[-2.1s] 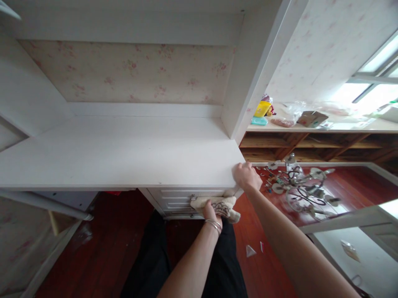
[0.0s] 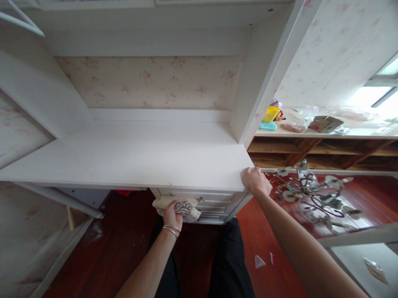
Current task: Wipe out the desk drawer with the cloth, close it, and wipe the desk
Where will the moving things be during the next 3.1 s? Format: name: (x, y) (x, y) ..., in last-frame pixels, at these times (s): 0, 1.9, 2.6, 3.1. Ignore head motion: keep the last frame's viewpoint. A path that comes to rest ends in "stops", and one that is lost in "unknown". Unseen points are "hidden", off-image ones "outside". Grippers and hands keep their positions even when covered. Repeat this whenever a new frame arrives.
cream cloth with dark print: (177, 208) hidden (166, 155) (163, 152)

